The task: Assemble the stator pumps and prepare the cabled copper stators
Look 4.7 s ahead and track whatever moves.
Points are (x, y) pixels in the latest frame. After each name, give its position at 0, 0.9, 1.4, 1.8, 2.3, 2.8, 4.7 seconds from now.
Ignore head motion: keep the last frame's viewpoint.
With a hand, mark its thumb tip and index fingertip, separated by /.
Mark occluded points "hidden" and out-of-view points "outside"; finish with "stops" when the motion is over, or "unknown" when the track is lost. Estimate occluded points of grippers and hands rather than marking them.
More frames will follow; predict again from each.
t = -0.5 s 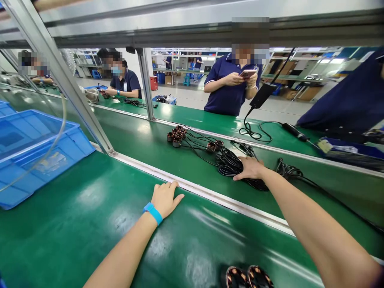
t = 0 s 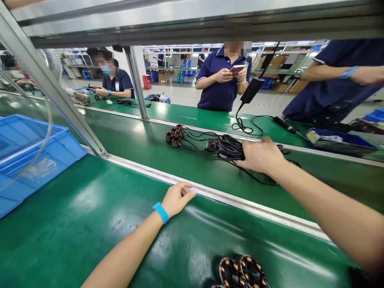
bundle of black cables with copper stators: (233, 150) (199, 162) (200, 160) (232, 118) (259, 98) (266, 101) (366, 175)
copper stator pair with black cable: (212, 145) (212, 145) (233, 148) (237, 170) (248, 239) (244, 224) hidden
left hand: (196, 192)/(194, 186) (190, 143)/(201, 142) (194, 142)/(209, 143) (217, 107)/(235, 102) (235, 94)/(254, 88) (241, 93)/(257, 87) outside/(372, 192)
right hand: (238, 159)/(247, 149) (232, 198)/(223, 188) (228, 153)/(230, 149) unknown

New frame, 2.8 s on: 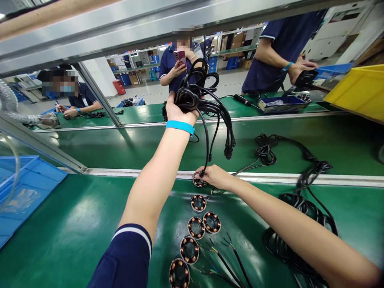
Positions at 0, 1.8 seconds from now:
bundle of black cables with copper stators: (195, 93) (262, 131)
left hand: (173, 92)/(184, 84) (282, 143)/(279, 141)
right hand: (197, 180)/(197, 177) (279, 148)/(288, 132)

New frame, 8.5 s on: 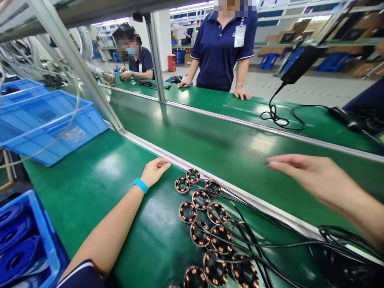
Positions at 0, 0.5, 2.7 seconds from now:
left hand: (170, 164)/(169, 164) (183, 174)/(189, 171) (179, 170)/(183, 165)
right hand: (273, 165)/(271, 162) (190, 164)/(195, 168) unknown

